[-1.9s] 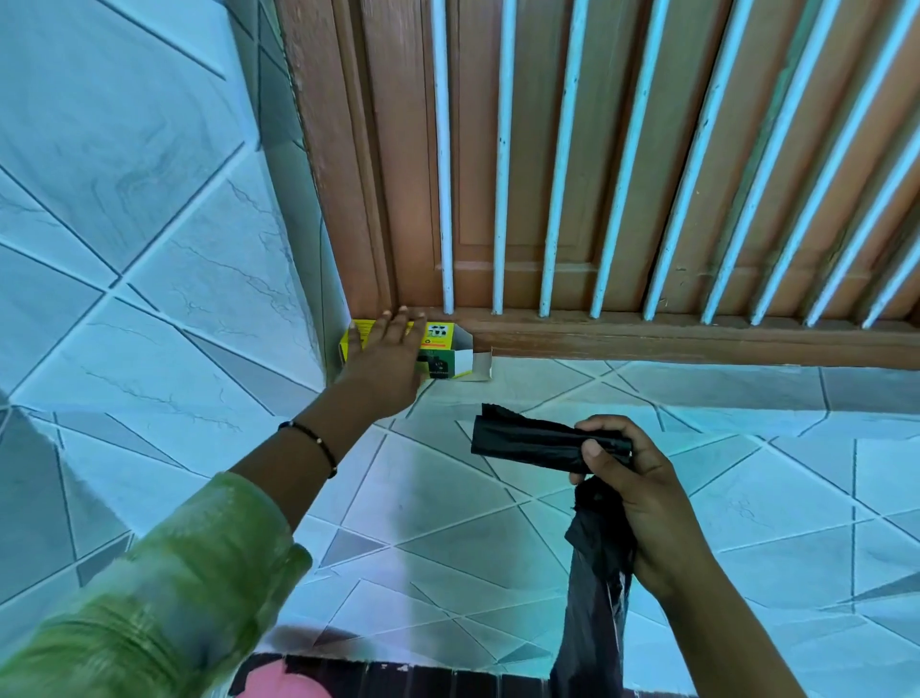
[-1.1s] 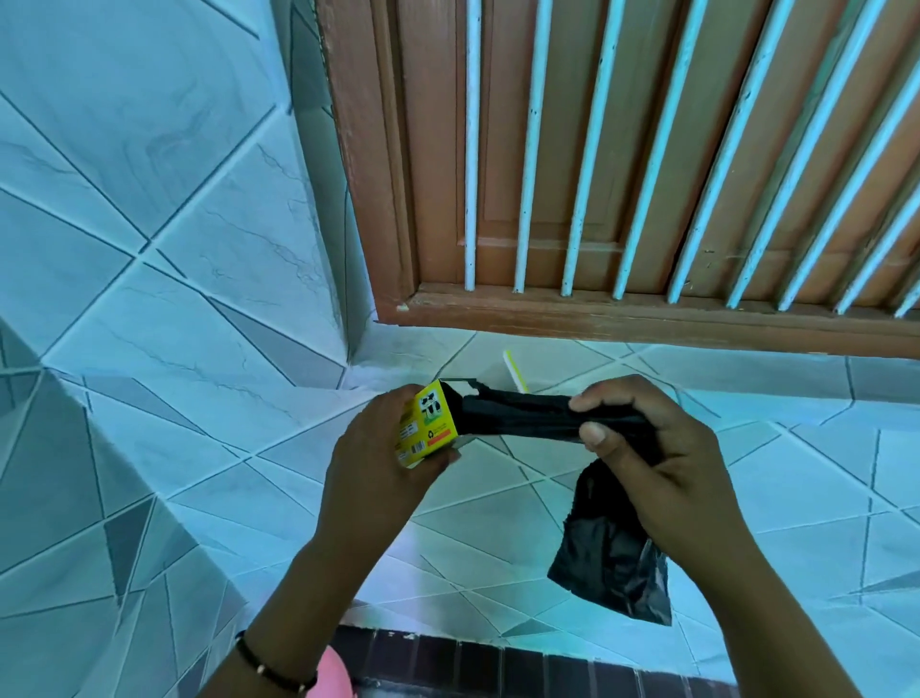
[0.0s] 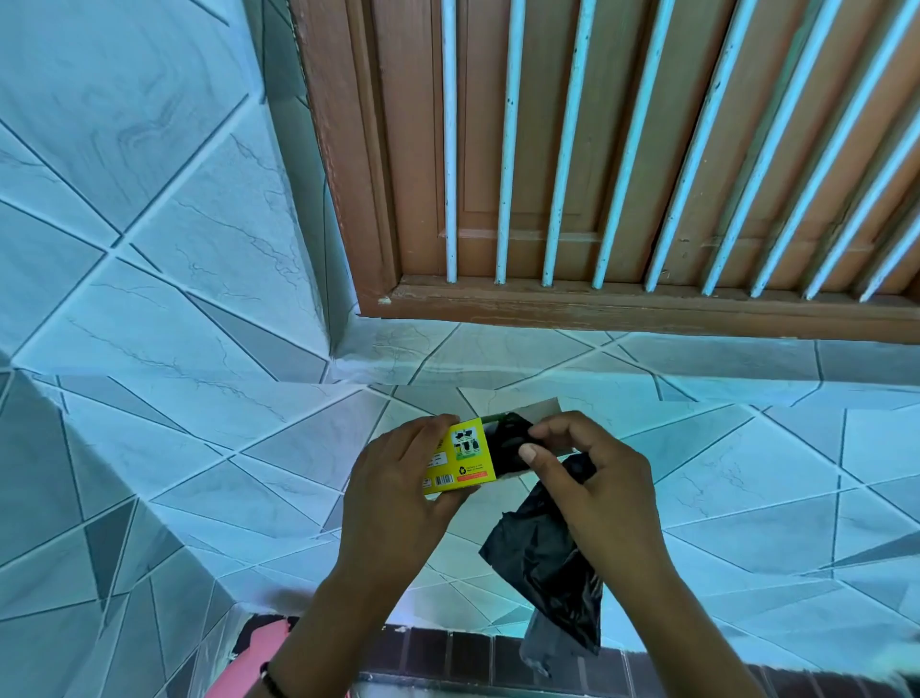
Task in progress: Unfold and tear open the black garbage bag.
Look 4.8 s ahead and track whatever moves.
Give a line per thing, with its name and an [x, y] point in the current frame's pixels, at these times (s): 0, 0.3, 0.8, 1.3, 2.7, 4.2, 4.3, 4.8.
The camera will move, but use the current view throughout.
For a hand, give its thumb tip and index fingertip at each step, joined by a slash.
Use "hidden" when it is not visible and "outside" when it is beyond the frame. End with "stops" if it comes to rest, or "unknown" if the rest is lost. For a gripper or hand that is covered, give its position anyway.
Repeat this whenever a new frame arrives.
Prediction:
yellow and green cardboard box: [448, 458] [449, 464] [456, 471] [453, 455] [466, 470] [464, 461] [464, 461] [484, 472]
roll of black garbage bags: [507, 442] [493, 461] [498, 475] [492, 432] [489, 448] hidden hidden hidden
black garbage bag: [549, 561] [554, 589] [553, 609] [535, 578] [536, 562] [519, 562] [517, 563] [531, 567]
left hand: [479, 486]/[456, 416] [472, 493]/[452, 427] [477, 492]/[463, 429] [494, 482]/[456, 415] [483, 500]/[462, 429] [475, 488]/[458, 413] [478, 488]/[461, 413] [492, 503]/[496, 422]
right hand: [523, 445]/[527, 441] [501, 457]/[491, 465] [491, 480]/[507, 486] [524, 450]/[515, 438] [536, 438]/[532, 412] [501, 455]/[493, 440] [503, 455]/[496, 447] [489, 468]/[514, 454]

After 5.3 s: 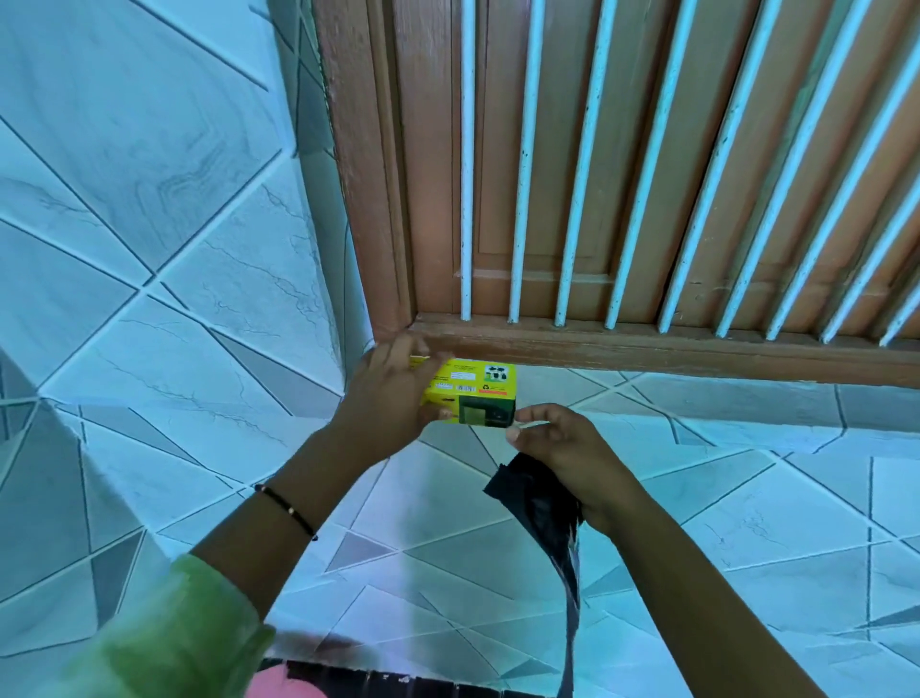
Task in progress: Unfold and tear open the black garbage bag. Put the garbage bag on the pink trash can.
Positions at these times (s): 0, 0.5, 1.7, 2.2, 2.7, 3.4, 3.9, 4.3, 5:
yellow and green cardboard box: [457, 390] [421, 355] [414, 361] stops
black garbage bag: [543, 511] [508, 473] [481, 520] [500, 476] [482, 588] [508, 577] [545, 653] [518, 610] [498, 592]
left hand: [450, 410]/[442, 354] [410, 367]/[409, 313] [472, 474]/[473, 476] [482, 482]/[494, 491] [464, 492]/[473, 506] [515, 547]/[516, 527] [532, 555]/[536, 501] [494, 540]/[513, 536] [396, 472]/[413, 501]
right hand: [503, 428]/[509, 421] [496, 404]/[496, 401] [505, 481]/[492, 474] [523, 465]/[515, 462] [541, 487]/[515, 527] [502, 517]/[528, 561] [506, 528]/[545, 552] [507, 548]/[499, 536] [599, 476]/[587, 474]

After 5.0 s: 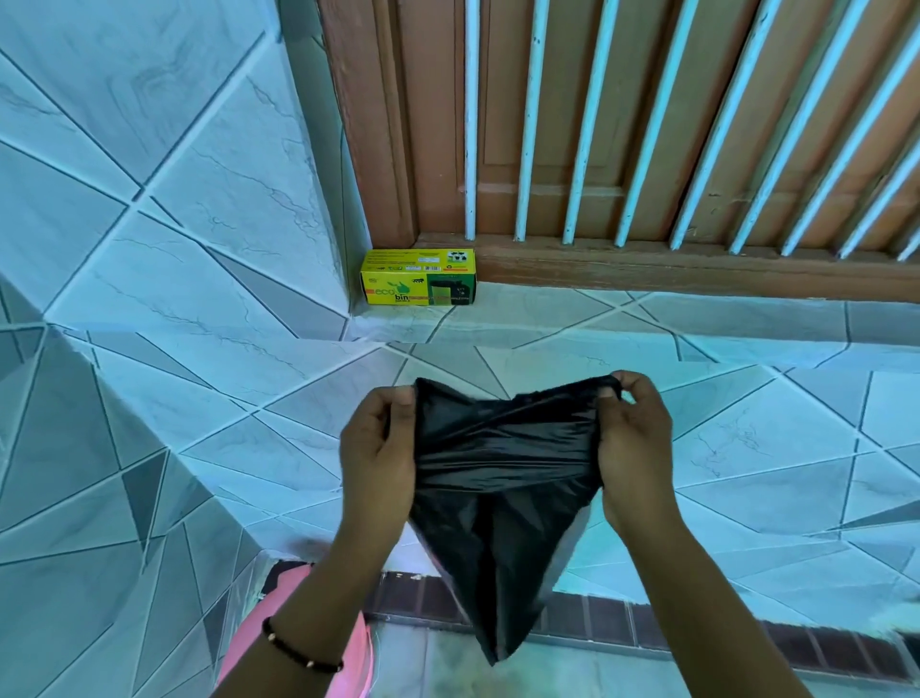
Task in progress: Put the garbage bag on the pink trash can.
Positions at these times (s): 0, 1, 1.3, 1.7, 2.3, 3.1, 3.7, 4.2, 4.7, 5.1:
black garbage bag: [503, 489] [465, 473] [453, 450] [470, 469] [445, 441] [477, 475] [493, 514] [512, 471] [504, 547] [496, 540]
left hand: [405, 382]/[422, 410] [455, 356]/[471, 387] [409, 354]/[424, 382] [484, 374]/[509, 376] [382, 346]/[406, 357] [465, 423]/[450, 441] [504, 462]/[466, 477] [391, 445]/[379, 455] [486, 488]/[497, 496] [470, 456]/[481, 456]
right hand: [603, 386]/[591, 384] [549, 522]/[559, 524] [568, 456]/[574, 452] [489, 521]/[487, 516] [573, 494]/[574, 491] [560, 447]/[560, 452] [522, 453]/[529, 465] [625, 442]/[622, 451] [531, 434]/[529, 438] [533, 492]/[539, 500]

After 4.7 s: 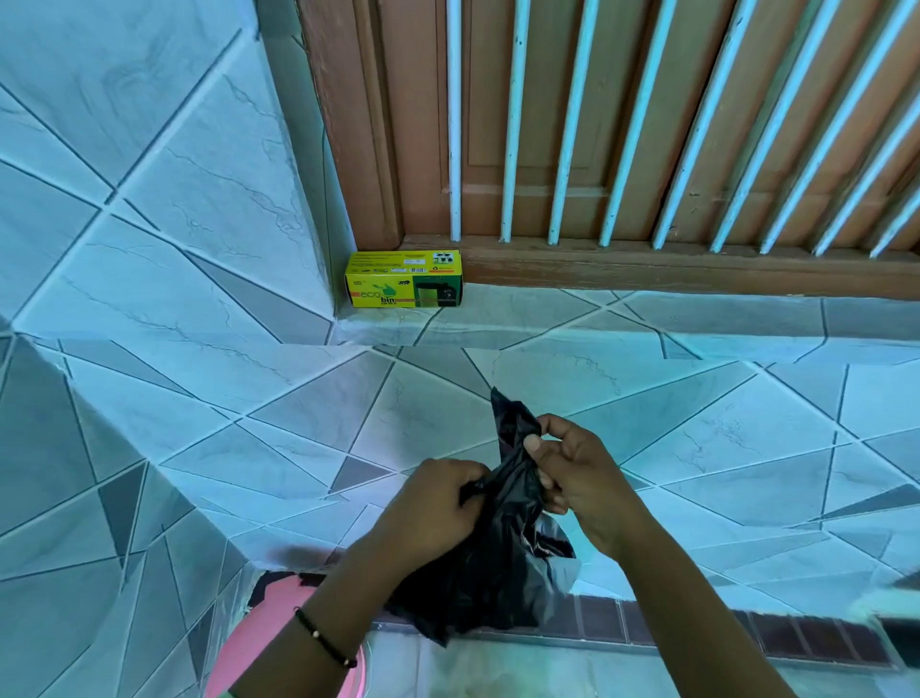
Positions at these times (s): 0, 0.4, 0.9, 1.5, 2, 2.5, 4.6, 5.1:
black garbage bag: [496, 550] [488, 543] [503, 467] [490, 502] [510, 519] [481, 600] outside outside
left hand: [477, 491]/[488, 499] [460, 458]/[471, 458] [333, 471]/[350, 447] [370, 484]/[372, 450] [363, 521]/[382, 473] [372, 598]/[385, 558] outside/[282, 674] outside/[324, 671]
right hand: [521, 435]/[519, 439] [524, 493]/[530, 501] [651, 479]/[645, 459] [621, 498]/[579, 473] [662, 512]/[620, 505] [593, 565]/[548, 559] [614, 681]/[596, 632] outside/[466, 644]

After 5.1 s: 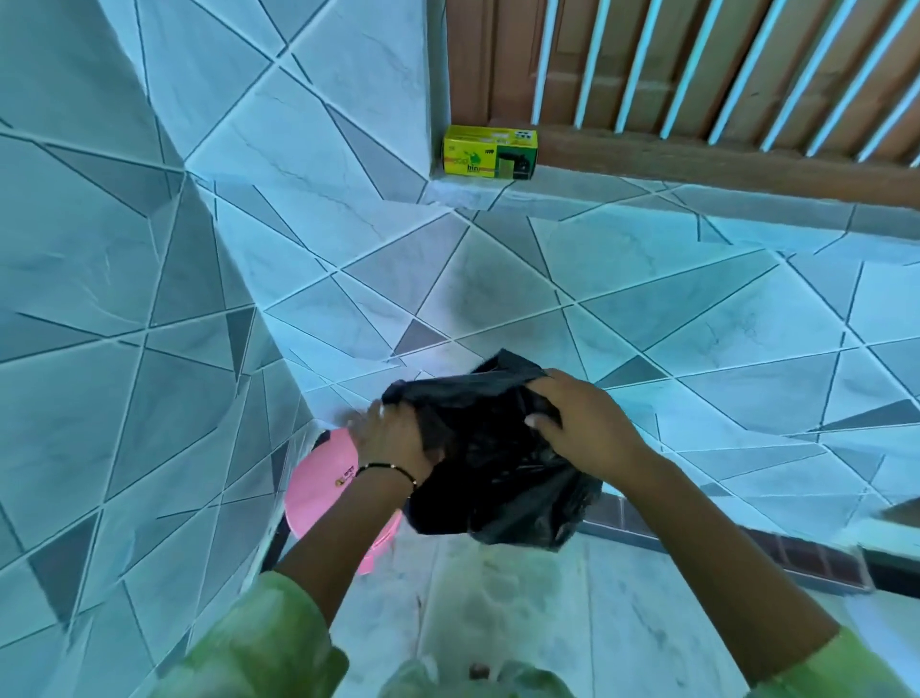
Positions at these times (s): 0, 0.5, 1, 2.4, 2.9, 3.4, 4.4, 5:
black garbage bag: [494, 453] [484, 427] [482, 482] [427, 488] [317, 397] [278, 390] [276, 420] [304, 482]
left hand: [440, 449]/[407, 413] [374, 454]/[360, 432] [402, 433]/[419, 406] [325, 475]/[311, 450] [201, 381]/[205, 358] [180, 376]/[182, 350] [185, 417]/[188, 398] [207, 491]/[211, 471]
right hand: [528, 417]/[513, 383] [607, 429]/[579, 400] [550, 449]/[508, 436] [521, 410]/[509, 407] [410, 316]/[404, 314] [367, 314]/[360, 315] [350, 352]/[349, 349] [392, 441]/[388, 444]

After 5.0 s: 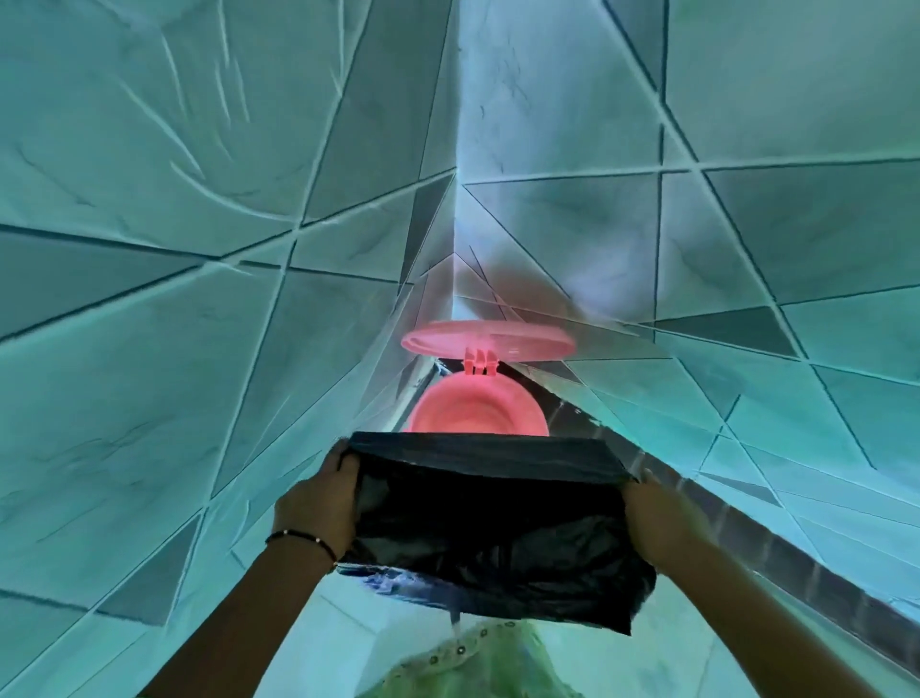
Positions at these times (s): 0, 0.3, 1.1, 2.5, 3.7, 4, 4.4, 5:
black garbage bag: [489, 528] [472, 476] [478, 517] [477, 448] [477, 420] [480, 406] [479, 416] [487, 423]
left hand: [349, 495]/[353, 452] [356, 464]/[347, 423] [372, 501]/[375, 455] [405, 470]/[384, 430] [402, 412]/[401, 413] [413, 394]/[409, 391] [408, 405]/[400, 416] [423, 389]/[412, 386]
right hand: [636, 506]/[615, 492] [614, 470]/[604, 476] [588, 494]/[570, 480] [550, 429]/[557, 426] [529, 389]/[546, 403] [554, 366]/[562, 378] [534, 399]/[549, 412] [506, 427]/[523, 419]

